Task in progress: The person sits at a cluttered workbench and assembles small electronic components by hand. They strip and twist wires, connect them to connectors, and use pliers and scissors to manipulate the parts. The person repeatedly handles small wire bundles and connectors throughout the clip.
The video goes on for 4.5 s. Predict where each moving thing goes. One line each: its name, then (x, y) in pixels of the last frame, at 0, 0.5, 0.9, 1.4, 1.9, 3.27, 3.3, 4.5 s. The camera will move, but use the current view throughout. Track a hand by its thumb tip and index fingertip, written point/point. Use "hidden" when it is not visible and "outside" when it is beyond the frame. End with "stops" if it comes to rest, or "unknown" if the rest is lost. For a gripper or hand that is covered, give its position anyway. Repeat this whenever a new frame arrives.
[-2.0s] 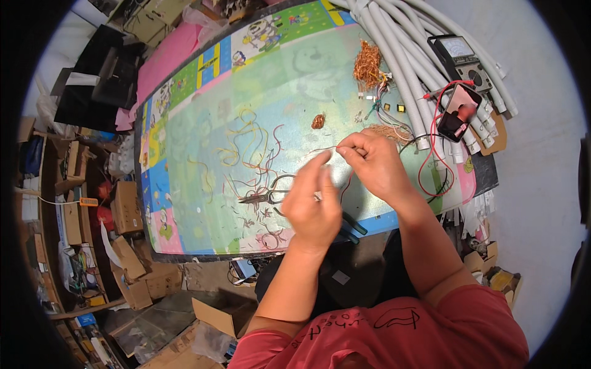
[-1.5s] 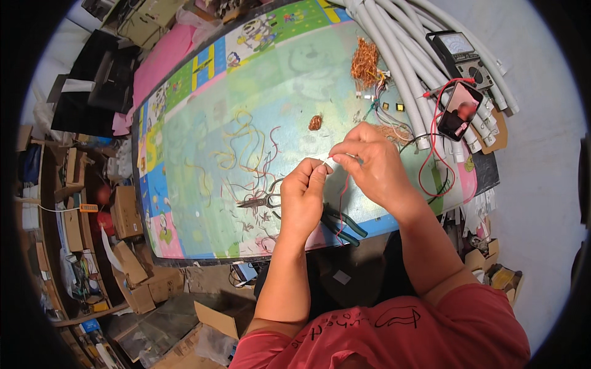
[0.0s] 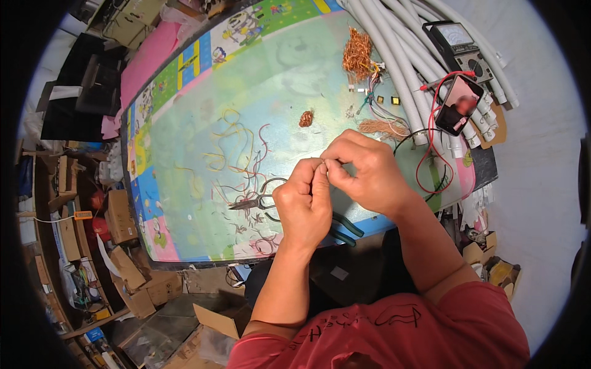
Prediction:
thin red wire: (324, 161) (321, 159) (327, 165) (329, 191) (324, 195) (340, 216) (341, 216) (339, 189)
small white connector: hidden hidden hidden (322, 167) (298, 161) hidden hidden (329, 167)
left hand: (321, 167)/(327, 167) (317, 163)/(323, 161) (321, 168)/(324, 164) (317, 168)/(317, 167) (288, 159)/(307, 156) (299, 163)/(302, 172) (298, 163)/(301, 172) (328, 169)/(326, 172)
right hand: (330, 164)/(334, 161) (328, 162)/(327, 156) (334, 166)/(331, 159) (334, 165)/(335, 165) (329, 159)/(326, 159) (316, 167)/(321, 163) (316, 168)/(320, 164) (340, 164)/(339, 162)

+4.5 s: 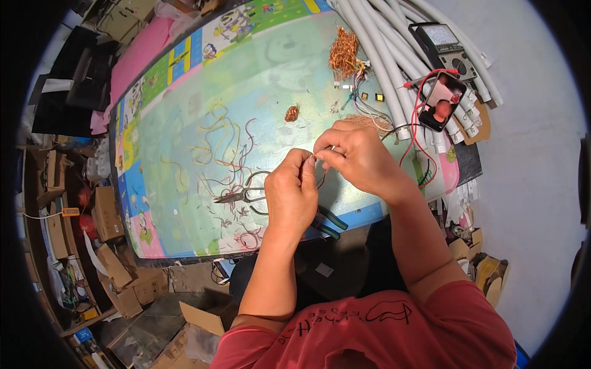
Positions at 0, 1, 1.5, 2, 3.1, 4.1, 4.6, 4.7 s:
left hand: (312, 159)/(310, 162) (300, 152)/(304, 156) (299, 160)/(303, 161) (288, 165)/(288, 175) (289, 156)/(287, 165) (292, 163)/(292, 173) (294, 155)/(293, 164) (299, 154)/(300, 162)
right hand: (324, 154)/(323, 152) (317, 152)/(320, 152) (314, 162)/(315, 162) (299, 169)/(303, 168) (299, 159)/(300, 162) (303, 166)/(306, 168) (310, 160)/(312, 160) (314, 158)/(315, 159)

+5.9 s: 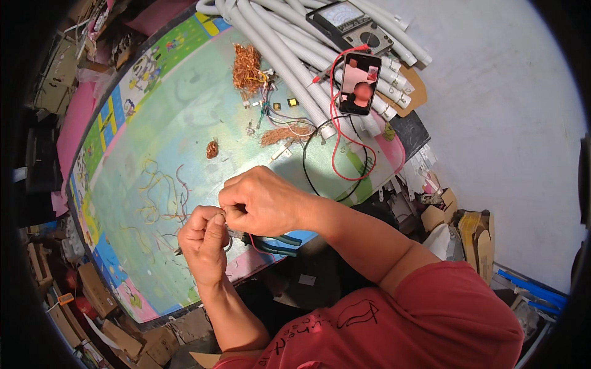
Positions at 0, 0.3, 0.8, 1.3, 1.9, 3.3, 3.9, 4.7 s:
thin red wire: (251, 240) (246, 236) (185, 234) (227, 229) (234, 223) hidden (251, 247) (229, 229)
small white connector: hidden hidden hidden (212, 208) (224, 198) hidden hidden hidden
left hand: (219, 214)/(224, 221) (208, 215)/(216, 221) (151, 230)/(151, 238) (204, 209)/(212, 214) (218, 204)/(225, 208) (233, 215)/(233, 215) (217, 204)/(222, 226) (199, 203)/(204, 229)
right hand: (232, 212)/(240, 210) (229, 209)/(233, 208) (262, 161)/(264, 174) (231, 187)/(226, 181) (229, 189)/(229, 190) (240, 208)/(247, 205) (230, 208)/(239, 207) (224, 212)/(226, 208)

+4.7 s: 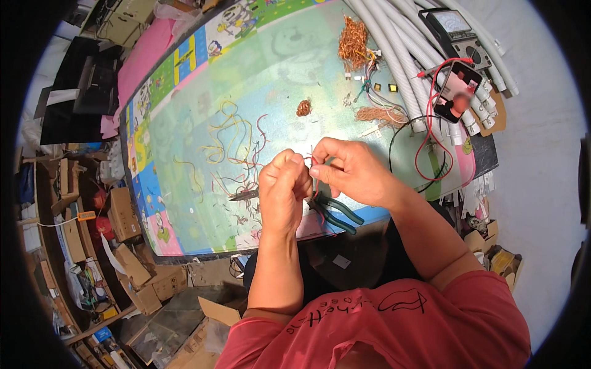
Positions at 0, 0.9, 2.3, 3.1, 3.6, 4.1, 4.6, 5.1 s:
thin red wire: (315, 187) (347, 185) (334, 210) (326, 208) (325, 205) (315, 183) (329, 195) (331, 188)
left hand: (295, 154)/(291, 181) (328, 159)/(326, 140) (309, 175)/(308, 184) (320, 166)/(316, 180) (319, 155)/(318, 175) (286, 151)/(278, 170) (309, 154)/(307, 175) (318, 156)/(326, 169)
right hand: (314, 171)/(315, 167) (341, 149)/(345, 150) (318, 175)/(324, 178) (325, 174)/(331, 177) (323, 167)/(332, 170) (356, 131)/(353, 134) (324, 170)/(318, 167) (334, 156)/(331, 155)

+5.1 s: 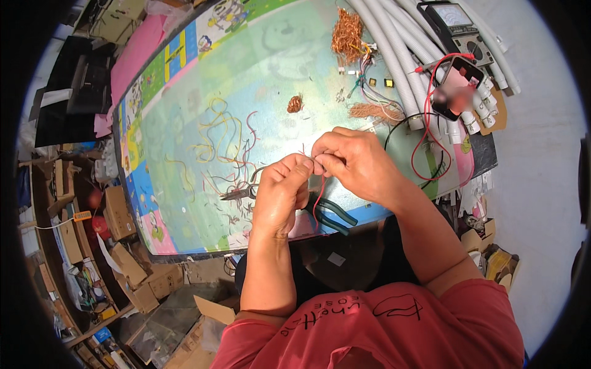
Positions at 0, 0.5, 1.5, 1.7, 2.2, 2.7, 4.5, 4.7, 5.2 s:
thin red wire: (321, 191) hidden hidden (316, 170) (315, 177) (314, 184) (364, 196) (336, 200) (327, 202)
small white connector: hidden hidden hidden hidden hidden (301, 154) (318, 164) stops
left hand: (308, 157)/(316, 171) (306, 167)/(315, 170) (302, 161)/(307, 169) (303, 160)/(306, 169) (288, 163)/(292, 168) (299, 155)/(304, 160) (317, 165)/(319, 175) (306, 164)/(310, 170) (312, 166)/(316, 173)
right hand: (325, 157)/(321, 155) (313, 161)/(317, 157) (319, 151)/(325, 148) (323, 146)/(330, 144) (352, 117)/(356, 120) (322, 146)/(326, 146) (333, 155)/(334, 155) (322, 152)/(329, 142) (327, 168)/(331, 168)

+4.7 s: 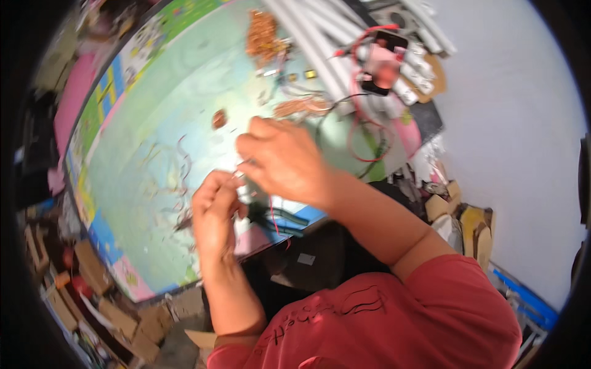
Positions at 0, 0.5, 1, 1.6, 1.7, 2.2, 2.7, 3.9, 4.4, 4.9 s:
thin red wire: (272, 208) (264, 212) (258, 221) (254, 213) (257, 213) (246, 226) (263, 226) (250, 209) (279, 193) (275, 218)
small white connector: (244, 177) (242, 176) hidden hidden hidden (234, 193) hidden (227, 182) (225, 182) hidden
left hand: (234, 180)/(239, 185) (240, 180)/(247, 186) (235, 185)/(235, 201) (220, 188)/(228, 201) (221, 188)/(229, 199) (223, 187)/(235, 184) (240, 192)/(242, 193) (223, 187)/(231, 189) (224, 189)/(220, 180) (230, 178)/(226, 165)
right hand: (246, 163)/(251, 152) (254, 179)/(260, 177) (245, 190)/(258, 186) (242, 173)/(235, 168) (243, 186)/(236, 182) (239, 176)/(240, 176) (256, 191)/(261, 187) (242, 179)/(238, 176) (257, 159)/(262, 157) (241, 173)/(247, 172)

